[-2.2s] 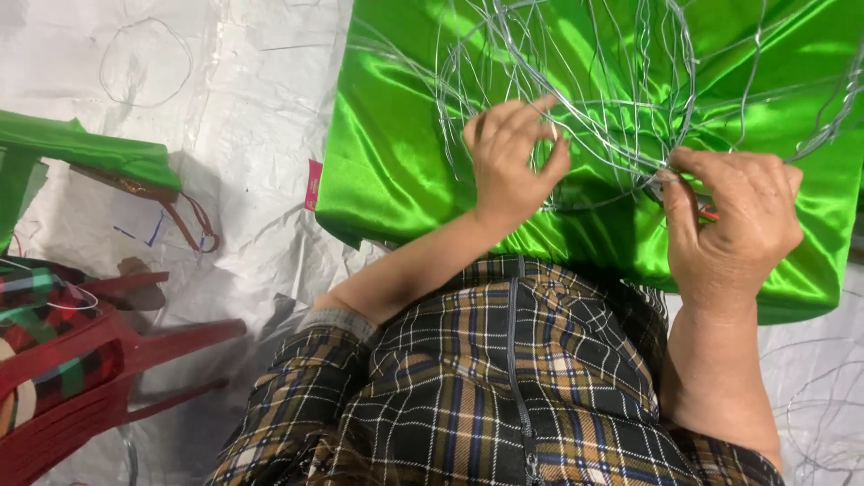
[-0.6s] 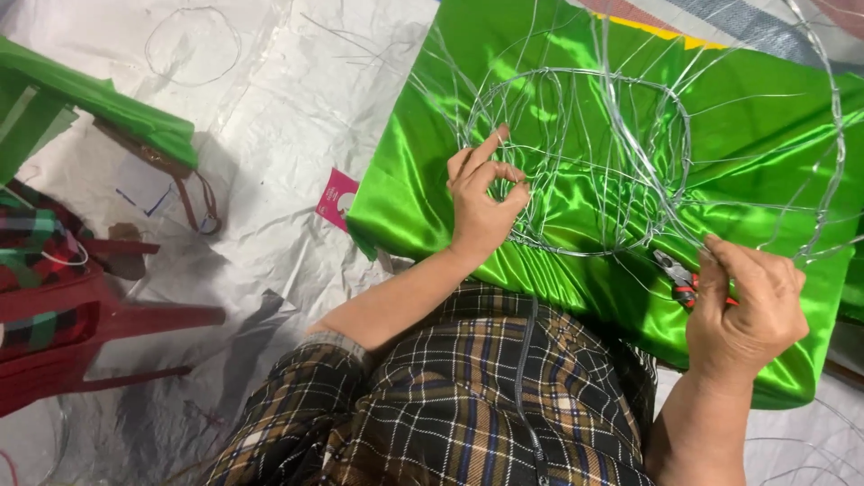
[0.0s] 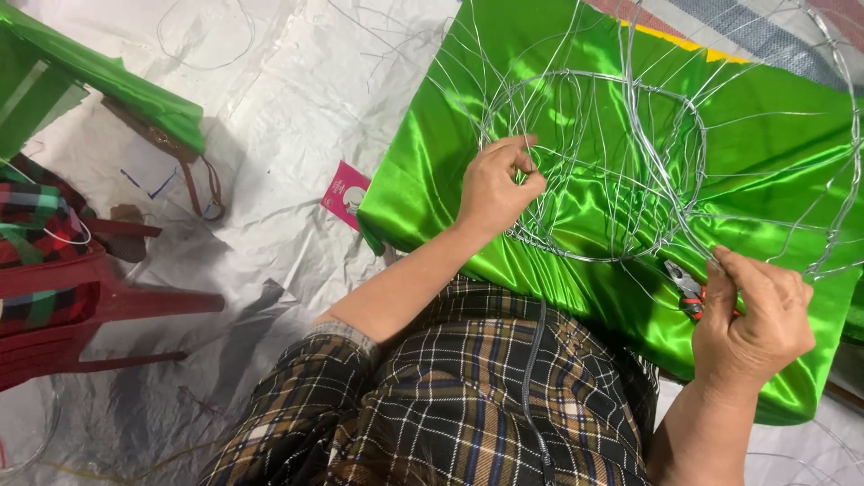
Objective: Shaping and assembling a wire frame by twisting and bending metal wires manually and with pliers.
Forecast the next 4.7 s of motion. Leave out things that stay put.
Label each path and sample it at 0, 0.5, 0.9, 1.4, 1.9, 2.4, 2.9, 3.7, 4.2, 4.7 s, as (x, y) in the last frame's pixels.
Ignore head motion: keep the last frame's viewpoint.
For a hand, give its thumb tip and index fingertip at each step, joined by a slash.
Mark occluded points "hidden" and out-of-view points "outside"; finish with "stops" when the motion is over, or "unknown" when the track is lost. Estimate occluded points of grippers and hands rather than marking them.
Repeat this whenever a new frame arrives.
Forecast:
left hand: (533, 180)/(527, 187) (549, 212)/(539, 216) (570, 183)/(568, 173) (620, 225)/(602, 228) (625, 281)/(655, 264) (608, 237)/(643, 191) (581, 161)/(568, 100) (602, 174)/(628, 192) (550, 119)/(546, 101) (525, 115)/(534, 105)
right hand: (719, 252)/(726, 254) (710, 254)/(721, 248) (721, 250)/(731, 243) (703, 237)/(707, 230) (636, 257)/(656, 248) (660, 266)/(655, 265) (673, 277)/(666, 281) (632, 255)/(658, 254) (649, 253)/(664, 268) (656, 265)/(672, 275)

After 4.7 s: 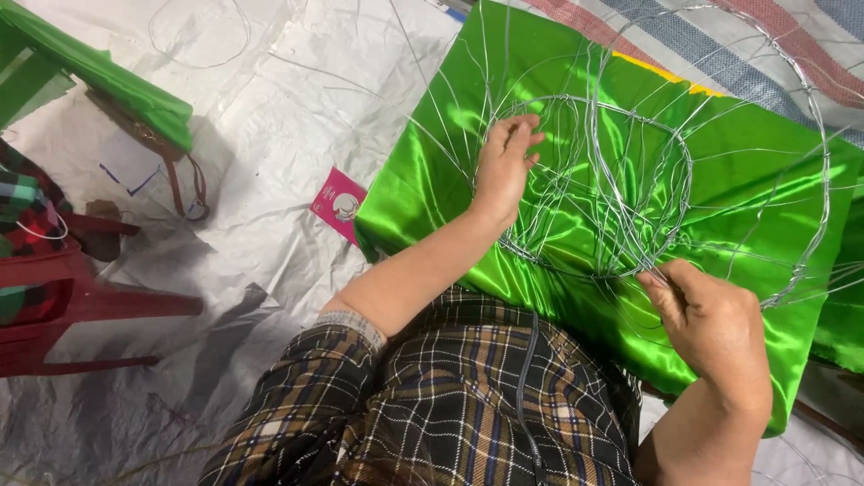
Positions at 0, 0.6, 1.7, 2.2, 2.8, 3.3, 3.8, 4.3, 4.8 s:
silver wire basket frame: (625, 162) (623, 160) (619, 166) (619, 162) (619, 163) (619, 164) (620, 165) (634, 175) (639, 176)
left hand: (525, 130)/(534, 121) (566, 144)/(576, 115) (546, 124)/(548, 87) (539, 92)/(547, 85) (549, 72)/(557, 74) (531, 68)/(549, 64) (541, 115)/(545, 106) (668, 364)/(655, 287) (656, 360)/(661, 366)
right hand: (645, 278)/(660, 288) (632, 275)/(639, 286) (647, 302)/(647, 280) (656, 302)/(654, 293) (656, 302)/(655, 288) (654, 300)/(658, 285) (659, 277)/(663, 270) (646, 237)/(662, 234) (643, 227)/(661, 225)

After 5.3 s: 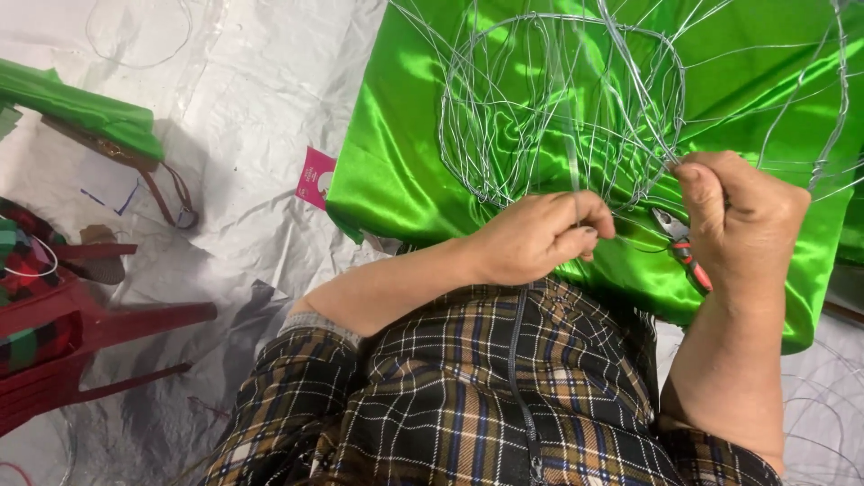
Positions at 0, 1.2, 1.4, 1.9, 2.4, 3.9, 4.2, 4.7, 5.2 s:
left hand: (587, 229)/(601, 232) (581, 224)/(580, 235) (573, 254)/(568, 243) (594, 223)/(594, 236) (585, 221)/(575, 238) (626, 175)/(655, 122) (619, 179)/(607, 134) (606, 102)/(626, 65) outside
right hand: (679, 157)/(681, 165) (616, 207)/(634, 210) (577, 231)/(596, 210) (623, 180)/(635, 208) (638, 179)/(648, 193) (620, 204)/(627, 209) (617, 204)/(624, 209) (622, 199)/(628, 210) (622, 208)/(635, 231)

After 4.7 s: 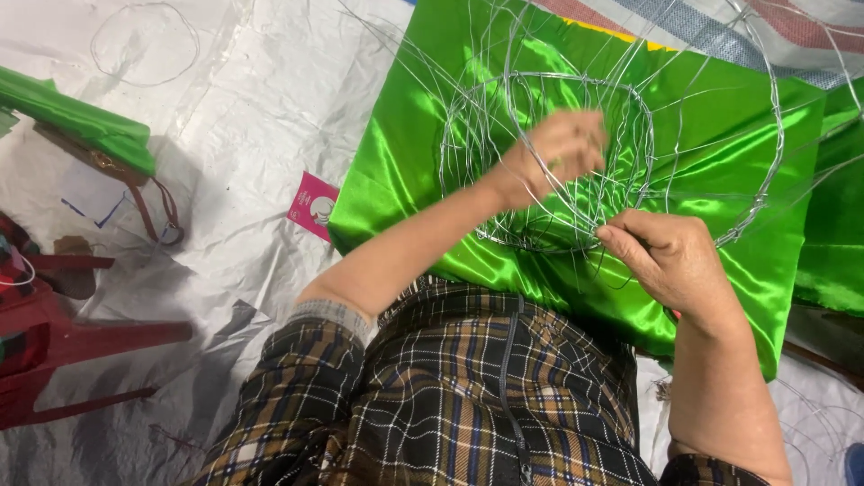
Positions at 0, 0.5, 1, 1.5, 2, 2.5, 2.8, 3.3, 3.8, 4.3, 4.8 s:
left hand: (589, 150)/(606, 119) (677, 31)/(699, 12) (544, 123)/(563, 117) (451, 152)/(459, 148) (569, 242)/(586, 221) (567, 219)/(552, 230) (565, 214)/(546, 221) (576, 237)/(565, 240) (583, 234)/(587, 225) (588, 220)/(603, 199) (593, 241)/(591, 213)
right hand: (604, 235)/(609, 246) (604, 243)/(616, 265) (600, 252)/(612, 266) (614, 226)/(615, 233) (611, 226)/(619, 242) (609, 238)/(603, 236) (604, 233)/(605, 231) (602, 214)/(605, 211) (600, 214)/(604, 219) (610, 228)/(623, 228) (616, 234)/(606, 202)

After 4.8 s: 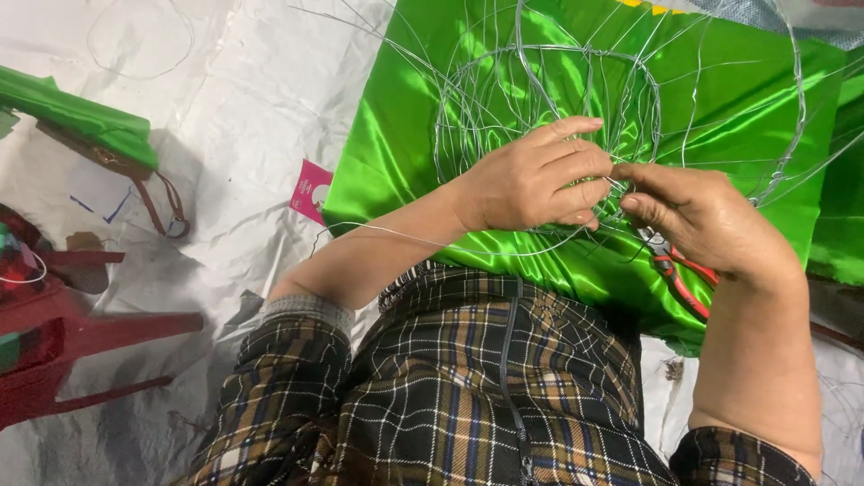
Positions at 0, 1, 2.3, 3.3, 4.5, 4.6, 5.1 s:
left hand: (602, 217)/(600, 186) (607, 229)/(589, 222) (666, 148)/(653, 141) outside/(650, 1) outside outside outside
right hand: (627, 208)/(615, 175) (608, 218)/(608, 208) (625, 178)/(649, 203) (614, 207)/(621, 208) (647, 198)/(692, 167) (635, 210)/(709, 177) (648, 216)/(699, 178)

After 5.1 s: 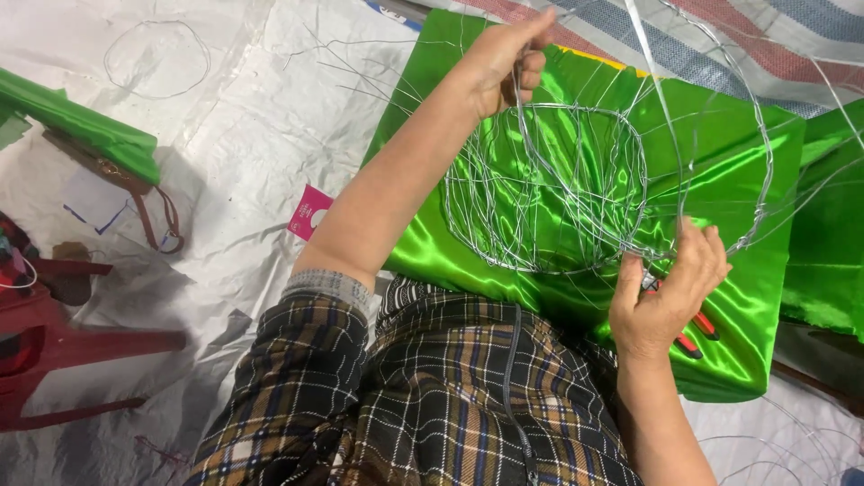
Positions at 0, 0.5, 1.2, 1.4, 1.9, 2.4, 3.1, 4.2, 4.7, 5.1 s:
silver wire basket frame: (589, 157) (589, 143) (587, 148) (587, 146) (574, 148) (597, 160) (570, 161) (550, 169) (548, 177) (541, 170)
left hand: (549, 14)/(553, 46) (537, 105)/(544, 126) (597, 158)/(610, 148) (579, 165)/(591, 159) (573, 170)/(582, 164) (577, 170)/(589, 169) (532, 185)/(522, 126) (357, 107)/(330, 67) (192, 102)/(194, 59) (261, 40)/outside
right hand: (636, 252)/(682, 220) (758, 177)/(772, 153) (613, 232)/(655, 190) (580, 241)/(579, 216) (580, 181)/(596, 131) (595, 263)/(595, 255) (585, 292)/(588, 289) (524, 323)/(507, 311) (520, 314)/(501, 313) (549, 318)/(533, 310)

